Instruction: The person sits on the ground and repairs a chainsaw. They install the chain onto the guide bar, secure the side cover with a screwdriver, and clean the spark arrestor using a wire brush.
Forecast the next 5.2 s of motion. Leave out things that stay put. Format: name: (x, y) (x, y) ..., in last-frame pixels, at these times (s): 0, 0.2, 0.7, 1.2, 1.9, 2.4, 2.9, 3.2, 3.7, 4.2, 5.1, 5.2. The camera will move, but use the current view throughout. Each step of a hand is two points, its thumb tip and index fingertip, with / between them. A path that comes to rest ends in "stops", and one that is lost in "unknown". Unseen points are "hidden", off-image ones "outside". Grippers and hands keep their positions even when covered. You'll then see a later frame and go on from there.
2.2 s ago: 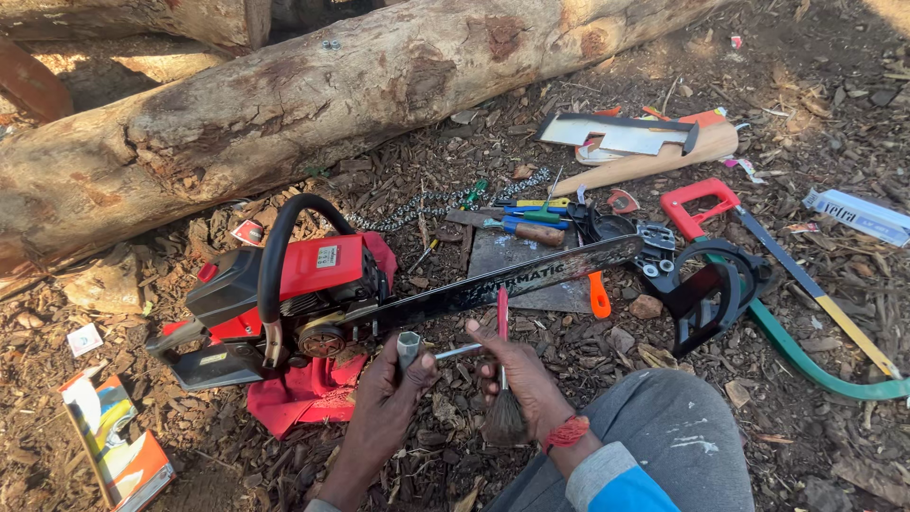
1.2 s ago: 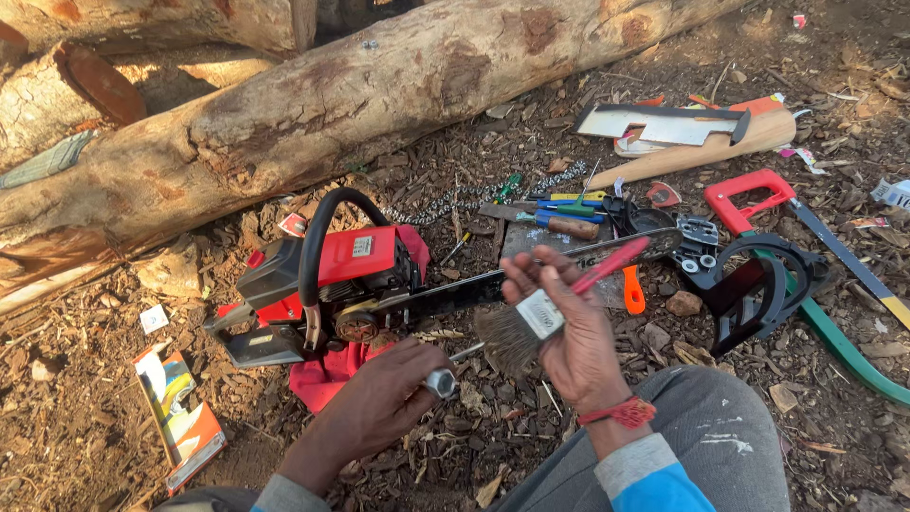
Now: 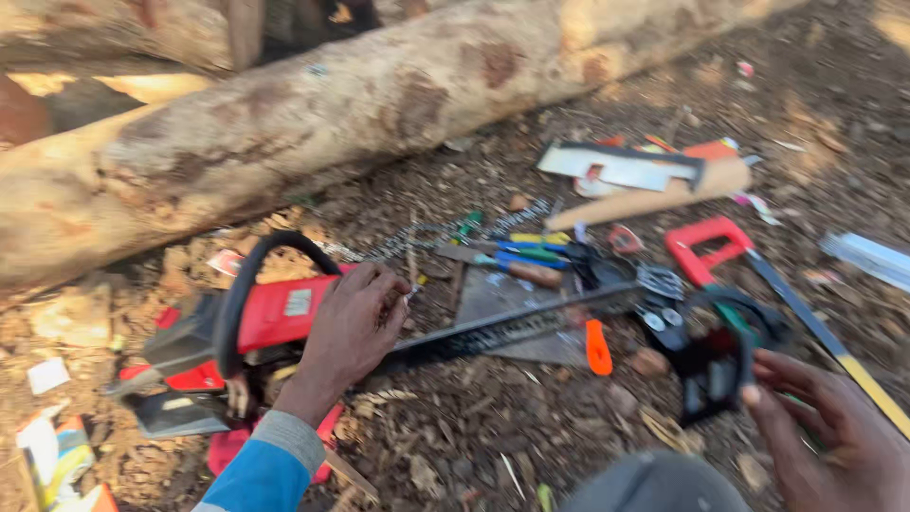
chainsaw chain loop: (441, 235) (441, 235) (405, 235) (410, 117) (339, 174) (315, 476) (249, 487) (287, 438) (298, 403) (307, 408) (340, 382) (333, 375)
black chainsaw side cover with hand guard: (690, 348) (690, 348) (690, 348) (690, 348) (690, 348) (690, 348) (690, 348) (705, 347) outside outside stops
orange-handled file: (596, 338) (596, 338) (596, 338) (596, 338) (596, 338) (596, 338) (596, 338) (596, 338) (596, 338) (596, 338) (724, 303) (773, 307)
red and black chainsaw: (270, 341) (270, 341) (262, 308) (248, 324) (261, 338) stops
left hand: (399, 305)/(395, 289) (325, 271)/(306, 226) (316, 265)/(294, 234) (311, 267)/(290, 245) (428, 394)/(449, 355) (112, 428)/(151, 419) (127, 399)/(148, 417) (164, 363)/(178, 376) (162, 327)/(176, 342) (208, 341)/(219, 357) (219, 310)/(229, 325) (210, 298)/(222, 308)
right hand: (740, 396)/(755, 361) (527, 270)/(526, 262) (471, 248)/(478, 220) (428, 133)/(451, 134) outside (541, 379)/(567, 362) (745, 345)/(826, 325) (743, 336)/(737, 340) outside (785, 335)/(842, 327) (717, 329)/(740, 343) (754, 340)/(791, 339)

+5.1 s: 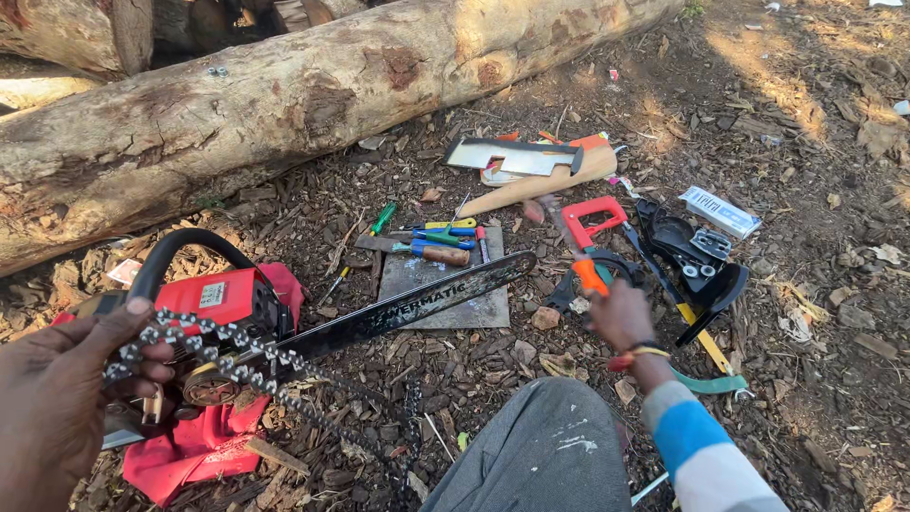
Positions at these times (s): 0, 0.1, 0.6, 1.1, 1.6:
chainsaw chain loop: (263, 367) (256, 361) (210, 306) (156, 253) (344, 349)
orange-handled file: (583, 266) (617, 265) (658, 241) (609, 272) (609, 272)
black plastic ring-shaped plate: (590, 284) (590, 284) (629, 268) (625, 300) (625, 300)
left hand: (135, 308)/(146, 324) (125, 297)/(137, 308) (51, 212)/(73, 237) outside (66, 413)/(77, 415)
right hand: (589, 293)/(608, 303) (616, 297)/(641, 294) (662, 259)/(684, 245) (402, 409)/(389, 369) (523, 220)/(517, 234)

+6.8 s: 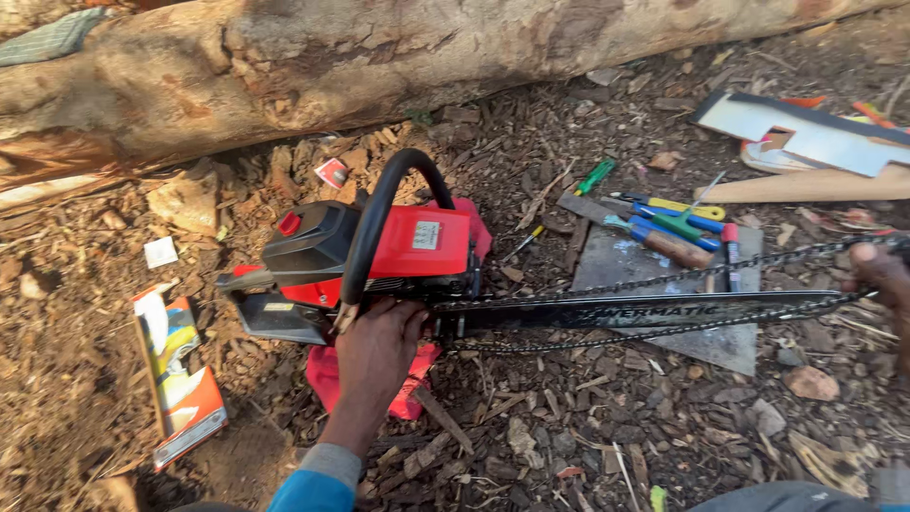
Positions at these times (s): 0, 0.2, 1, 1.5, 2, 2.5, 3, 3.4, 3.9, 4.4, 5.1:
chainsaw chain loop: (640, 306) (643, 310) (667, 307) (771, 290) (746, 309) (726, 314) (733, 319) (697, 316) (617, 312) (566, 334) (561, 323)
left hand: (420, 315)/(418, 307) (435, 306)/(431, 294) (647, 296)/(643, 277) (785, 291)/(785, 264) (789, 287)/(781, 274) (788, 293)/(787, 273) (798, 306)/(798, 287) (764, 293)/(768, 269) (397, 324)/(398, 316) (406, 341)/(417, 283) (415, 348)/(378, 308)
right hand: (848, 265)/(856, 271) (838, 281)/(845, 275) (808, 293)/(809, 275) (823, 285)/(825, 271) (815, 290)/(816, 274) (773, 310)/(783, 306) (782, 317)/(796, 313) (755, 308)/(762, 303) (767, 266)/(800, 230) (601, 333)/(633, 311) (595, 312)/(624, 283)

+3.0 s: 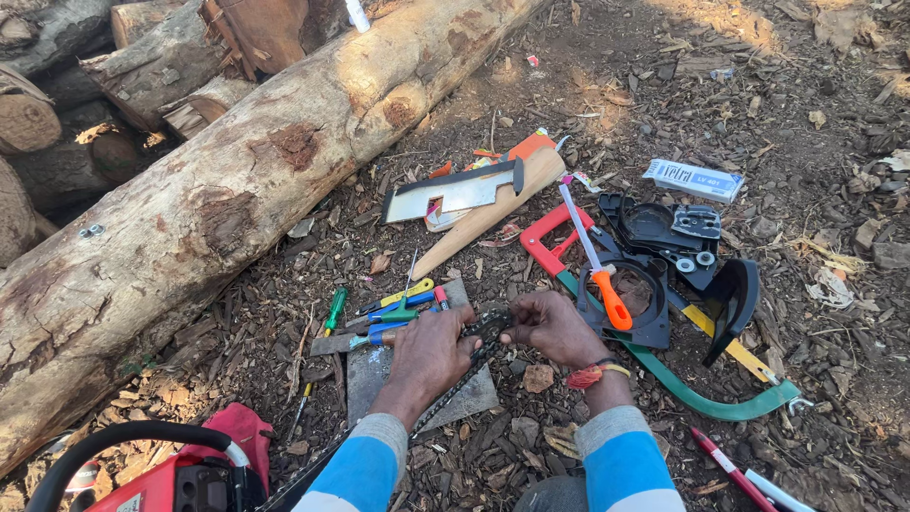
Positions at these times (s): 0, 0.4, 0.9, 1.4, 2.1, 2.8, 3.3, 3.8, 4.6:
chainsaw chain loop: (462, 373) (444, 384) (370, 434) (339, 486) (322, 484) (393, 471) (398, 473) (394, 477) (388, 477)
left hand: (478, 343)/(476, 325) (460, 344)/(455, 323) outside outside outside outside outside outside outside
right hand: (502, 341)/(511, 331) (489, 342)/(495, 333) (473, 308)/(479, 268) (378, 456)/(399, 413) (342, 454)/(354, 410) outside outside outside outside

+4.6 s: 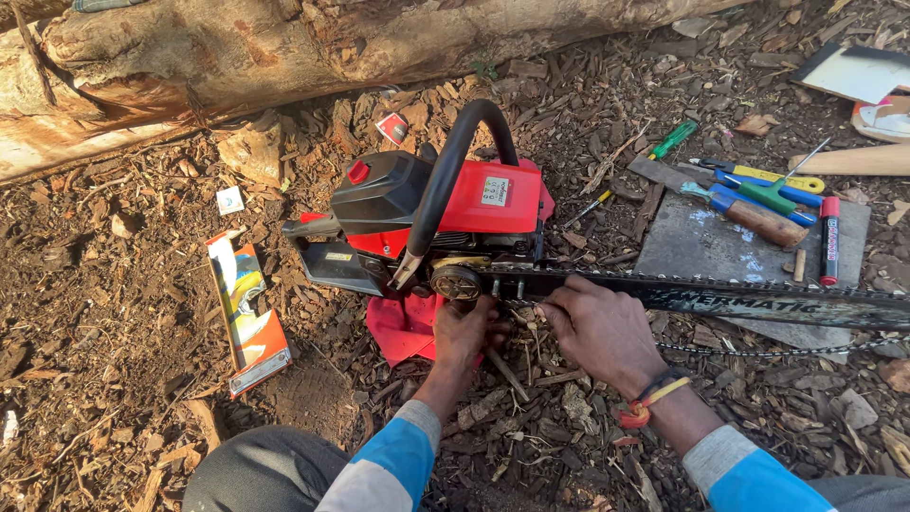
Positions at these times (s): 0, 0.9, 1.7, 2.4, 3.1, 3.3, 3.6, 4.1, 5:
chainsaw chain loop: (682, 330) (648, 311) (651, 307) (719, 299) (765, 263) (805, 283) (822, 286) (811, 287) (744, 280)
left hand: (488, 295)/(490, 299) (483, 289)/(477, 249) (499, 296)/(489, 238) (558, 304)/(568, 256) (849, 281)/(845, 247) outside outside outside (866, 263)/(884, 202)
right hand: (542, 310)/(548, 305) (675, 293)/(707, 281) (676, 291)/(712, 281) outside (878, 298)/(892, 282) outside (902, 299)/outside (872, 297)/(877, 283) (885, 307)/(893, 271)

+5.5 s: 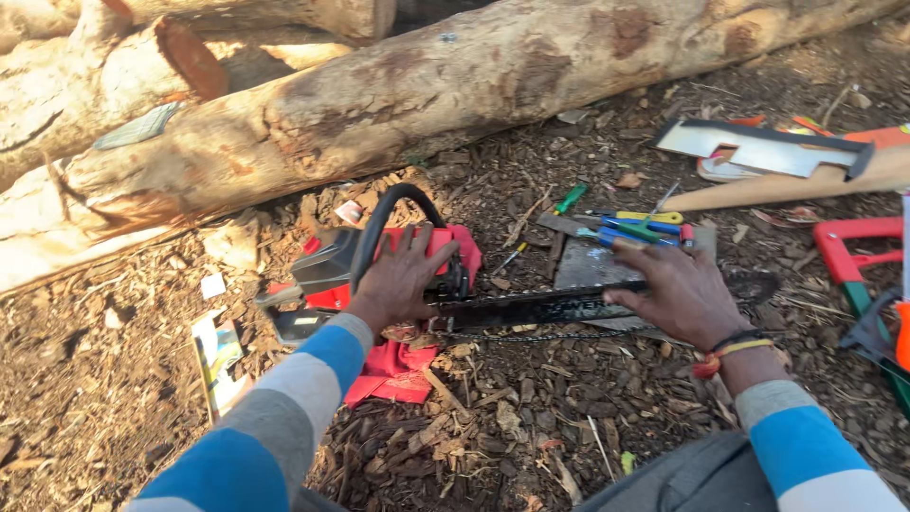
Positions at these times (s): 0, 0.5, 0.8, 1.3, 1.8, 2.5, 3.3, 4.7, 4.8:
chainsaw chain loop: (555, 320) (545, 321) (557, 321) (554, 321) (562, 314) (580, 309) (565, 312) (593, 298) (597, 302)
red and black chainsaw: (391, 277) (378, 280) (377, 283) (377, 281) (374, 283) (371, 287) (374, 280) stops
left hand: (435, 320)/(457, 239) (411, 324)/(445, 251) (424, 326)/(447, 253) (426, 325)/(449, 252) (423, 324)/(446, 255) (421, 323)/(442, 250) (422, 325)/(446, 251) (425, 316)/(444, 247) (426, 317)/(446, 248)
right hand: (615, 299)/(618, 251) (632, 304)/(628, 273) (634, 307)/(600, 243) (645, 304)/(614, 243) (644, 303)/(651, 266) (672, 331)/(671, 321) (666, 299)/(664, 276) (482, 328)/(490, 321) (485, 327)/(511, 323)

